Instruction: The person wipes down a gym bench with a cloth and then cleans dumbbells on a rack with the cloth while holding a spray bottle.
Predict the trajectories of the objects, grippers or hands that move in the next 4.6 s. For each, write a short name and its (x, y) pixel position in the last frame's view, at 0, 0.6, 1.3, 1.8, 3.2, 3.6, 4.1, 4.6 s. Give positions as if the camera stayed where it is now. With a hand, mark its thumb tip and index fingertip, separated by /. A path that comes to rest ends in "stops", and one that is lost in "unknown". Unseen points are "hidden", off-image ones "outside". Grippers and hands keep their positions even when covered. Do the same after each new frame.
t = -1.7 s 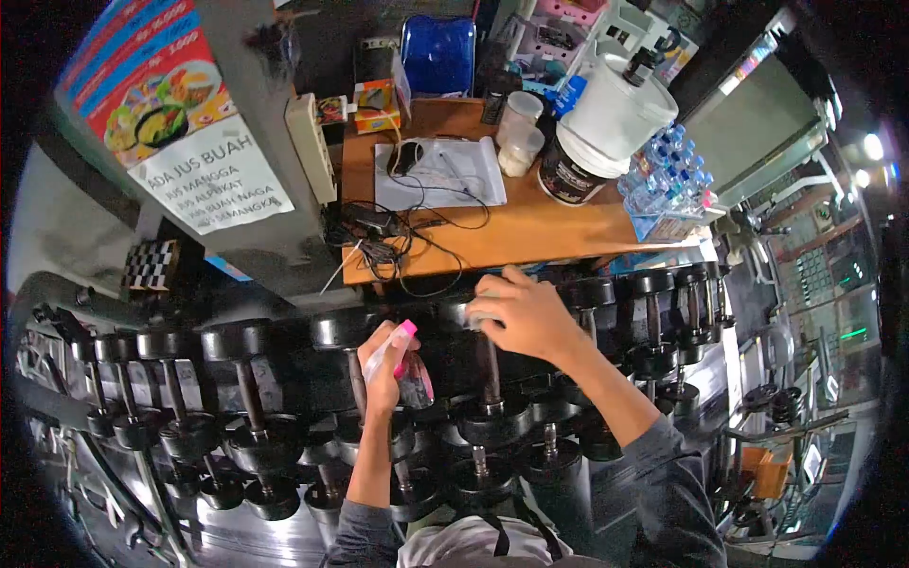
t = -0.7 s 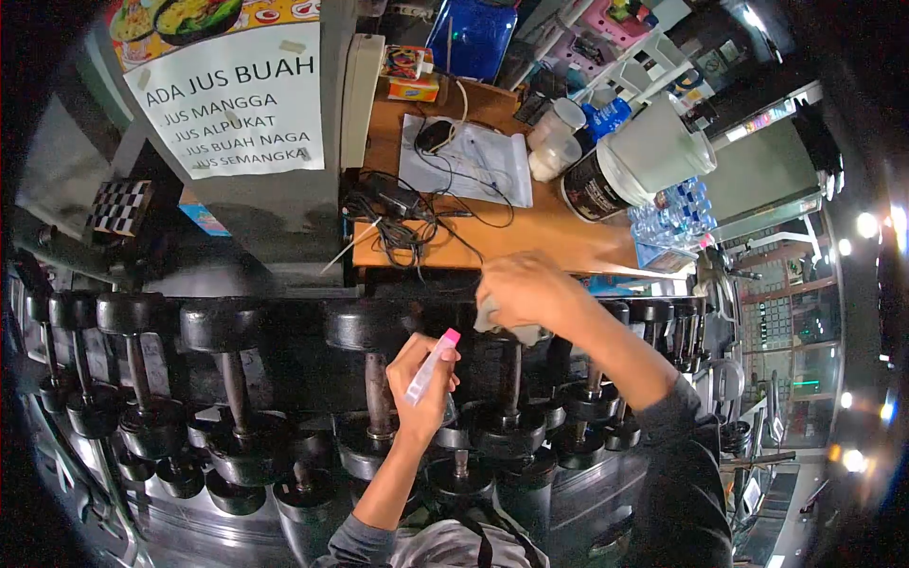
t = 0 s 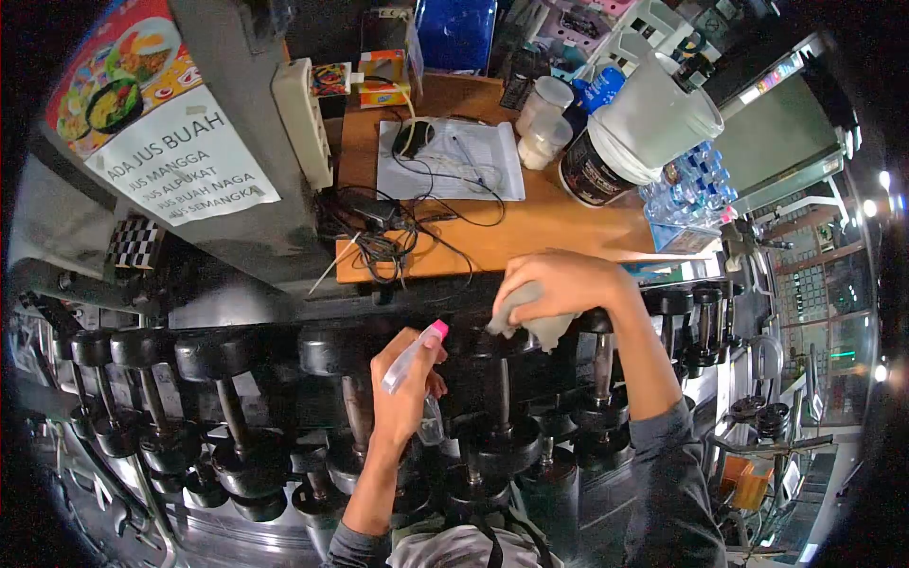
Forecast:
clear spray bottle with pink nozzle: (423, 392) (433, 351) (429, 341) (432, 335) (432, 343) (463, 396) (546, 522) (578, 500)
gray cleaning cloth: (531, 317) (528, 272) (482, 293) (492, 292) (487, 288) (613, 347) (623, 463) (620, 476)
left hand: (432, 333)/(439, 363) (468, 280)/(464, 320) (456, 290)/(458, 314) (453, 279)/(456, 301) (455, 283)/(457, 311) (514, 326)/(505, 359) (620, 480)/(586, 492) (613, 455)/(596, 468)
right hand: (519, 323)/(503, 311) (514, 274)/(500, 265) (483, 304)/(466, 294) (497, 302)/(477, 295) (483, 304)/(467, 296) (604, 343)/(594, 316) (634, 447)/(634, 432) (623, 467)/(627, 452)

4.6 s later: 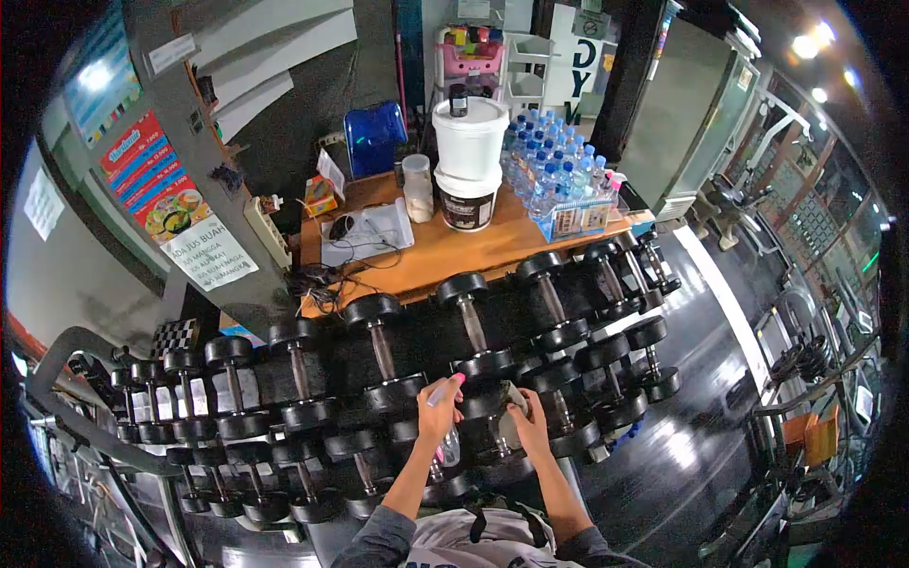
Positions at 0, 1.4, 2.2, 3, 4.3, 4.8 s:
clear spray bottle with pink nozzle: (446, 426) (433, 404) (434, 404) (409, 422) (423, 416) (424, 418)
gray cleaning cloth: (513, 417) (510, 360) (519, 367) (471, 367) (483, 388) (466, 395)
left hand: (458, 377)/(460, 397) (442, 363)/(447, 381) (438, 364)/(445, 378) (411, 380)/(420, 394) (430, 370)/(433, 386) (428, 372)/(434, 392)
right hand: (508, 406)/(513, 393) (512, 364)/(513, 349) (518, 364)/(520, 354) (479, 369)/(476, 363) (502, 377)/(504, 374) (486, 381)/(483, 380)

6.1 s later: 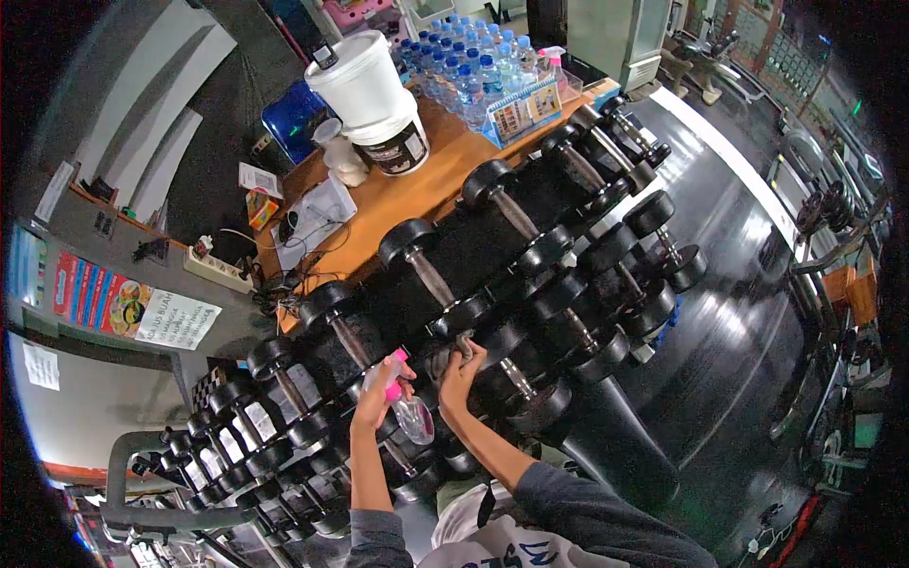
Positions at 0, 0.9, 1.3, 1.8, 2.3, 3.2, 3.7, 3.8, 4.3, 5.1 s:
clear spray bottle with pink nozzle: (405, 405) (401, 401) (389, 345) (384, 324) (378, 311) (391, 340) (378, 339) stops
gray cleaning cloth: (446, 356) (471, 359) (510, 298) (490, 275) (475, 283) (465, 292) (432, 310) (430, 310) (415, 290) (408, 267)
left hand: (384, 358)/(406, 372) (387, 346)/(408, 362) (414, 280)/(418, 308) (441, 276)/(428, 295) (400, 250)/(412, 280) (371, 300)/(395, 313) (352, 304)/(374, 311) stops
right hand: (458, 350)/(466, 341) (478, 351)/(474, 341) (506, 283)/(503, 273) (486, 272)/(482, 260) (472, 292)/(471, 283) (459, 294)/(461, 288) (438, 317)/(442, 315) (434, 309)/(437, 307) (418, 290)/(411, 288) (417, 268)/(408, 270)

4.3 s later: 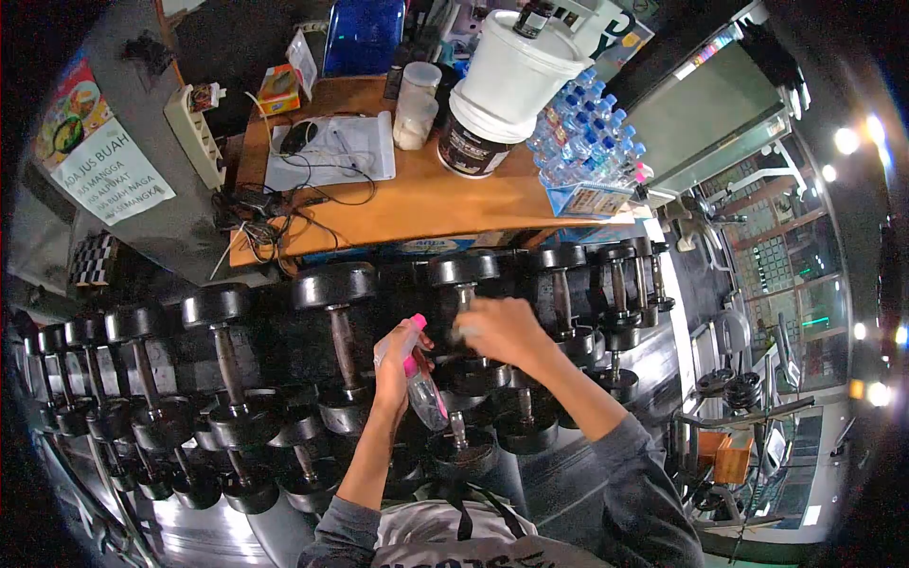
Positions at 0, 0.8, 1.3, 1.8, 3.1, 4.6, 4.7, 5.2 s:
clear spray bottle with pink nozzle: (420, 383) (419, 383) (417, 383) (419, 383) (453, 382) (396, 354) (392, 354) (386, 353)
gray cleaning cloth: (467, 334) (464, 301) (461, 303) (490, 309) (487, 330) (418, 305) (427, 305) (414, 302)
left hand: (402, 321)/(423, 340) (405, 321)/(424, 337) (406, 322)/(425, 337) (411, 324)/(424, 339) (462, 313)/(462, 336) (417, 338)/(394, 324) (412, 337)/(394, 326) (402, 332)/(394, 331)
right hand: (472, 336)/(463, 330) (475, 310)/(462, 304) (474, 314)/(465, 305) (487, 303)/(491, 289) (499, 314)/(493, 306) (441, 297)/(446, 298) (451, 296)/(454, 296) (439, 296)/(444, 295)

